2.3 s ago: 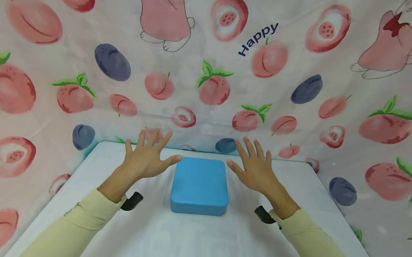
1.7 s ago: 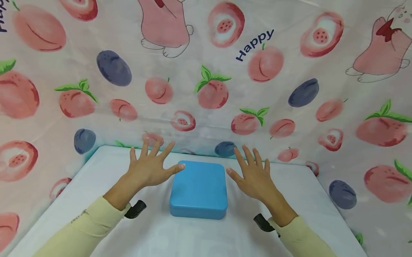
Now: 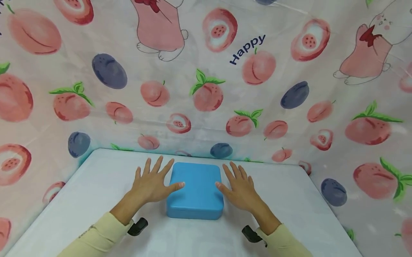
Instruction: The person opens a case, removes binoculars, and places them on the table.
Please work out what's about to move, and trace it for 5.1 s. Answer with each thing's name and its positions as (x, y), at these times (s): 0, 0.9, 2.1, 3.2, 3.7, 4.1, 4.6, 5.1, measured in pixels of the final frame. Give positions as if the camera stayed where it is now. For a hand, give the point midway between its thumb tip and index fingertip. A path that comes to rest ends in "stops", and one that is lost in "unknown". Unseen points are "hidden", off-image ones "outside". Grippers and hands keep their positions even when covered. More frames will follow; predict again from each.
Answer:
left hand: (179, 172) (178, 177) (175, 182) (177, 181) (178, 180) (178, 179) (178, 173) (170, 173)
right hand: (222, 174) (222, 176) (218, 183) (217, 184) (217, 181) (218, 180) (218, 177) (218, 176)

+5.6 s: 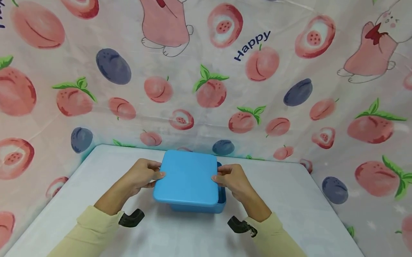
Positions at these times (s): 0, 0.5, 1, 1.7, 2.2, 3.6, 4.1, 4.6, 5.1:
blue square case lid: (187, 178) (180, 177) (171, 176) (157, 176) (148, 177) (131, 184) (127, 186) (124, 187) (123, 189)
left hand: (165, 169) (158, 167) (149, 168) (133, 169) (124, 169) (107, 177) (104, 178) (102, 180) (101, 181)
right hand: (216, 173) (210, 171) (203, 171) (190, 171) (181, 171) (164, 179) (160, 181) (155, 185) (151, 188)

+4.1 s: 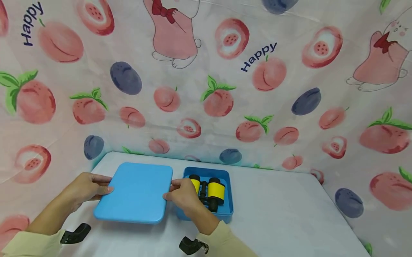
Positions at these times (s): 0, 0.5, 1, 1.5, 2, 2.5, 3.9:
blue square case lid: (136, 192) (133, 194) (131, 195) (130, 196) (129, 197) stops
left hand: (114, 184) (112, 186) (111, 187) (110, 188) (110, 190) (109, 191) (112, 190)
right hand: (168, 188) (163, 192) (159, 195) stops

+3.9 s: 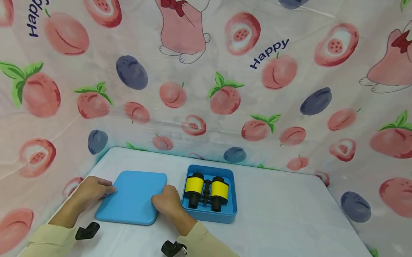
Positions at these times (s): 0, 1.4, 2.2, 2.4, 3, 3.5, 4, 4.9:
left hand: (116, 186) (154, 180) (190, 182) (188, 185) stops
right hand: (161, 194) (181, 189) (205, 189) stops

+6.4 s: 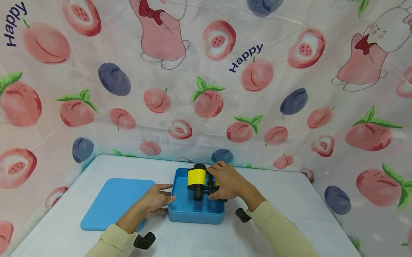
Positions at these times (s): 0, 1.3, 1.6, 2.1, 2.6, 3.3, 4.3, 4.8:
yellow and black binoculars: (209, 182) (226, 184) (230, 185) (240, 187) (248, 187) (255, 187) (257, 188) (253, 192)
right hand: (207, 182) (223, 183) (228, 185) (237, 187) (246, 188) (254, 188) (256, 189) (252, 193)

